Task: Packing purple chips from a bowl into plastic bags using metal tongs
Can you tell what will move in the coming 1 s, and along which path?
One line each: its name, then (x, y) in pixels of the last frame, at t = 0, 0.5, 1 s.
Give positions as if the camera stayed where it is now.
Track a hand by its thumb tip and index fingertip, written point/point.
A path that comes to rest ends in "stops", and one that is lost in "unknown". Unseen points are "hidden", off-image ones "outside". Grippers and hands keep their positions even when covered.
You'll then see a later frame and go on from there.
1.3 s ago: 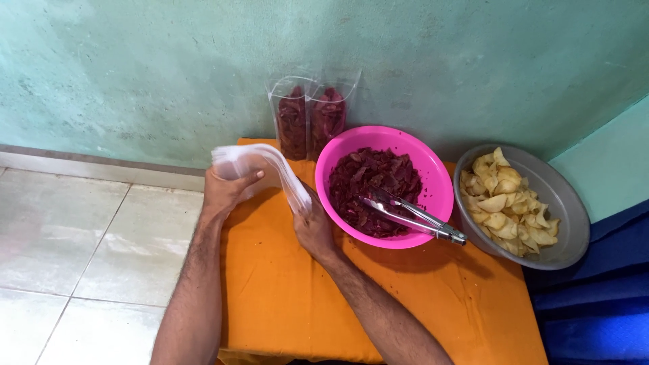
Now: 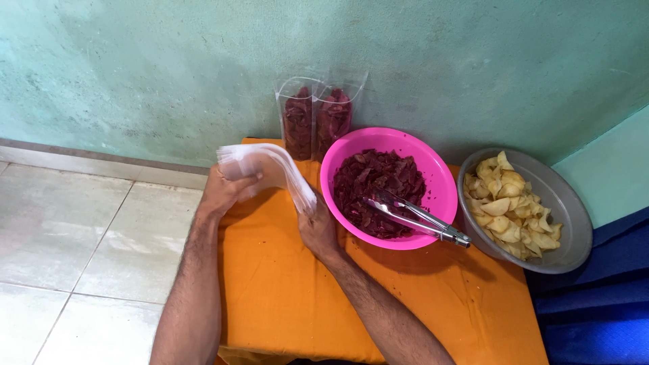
right hand: (299, 205)/(299, 188) (288, 202)/(294, 178) (293, 200)/(301, 171)

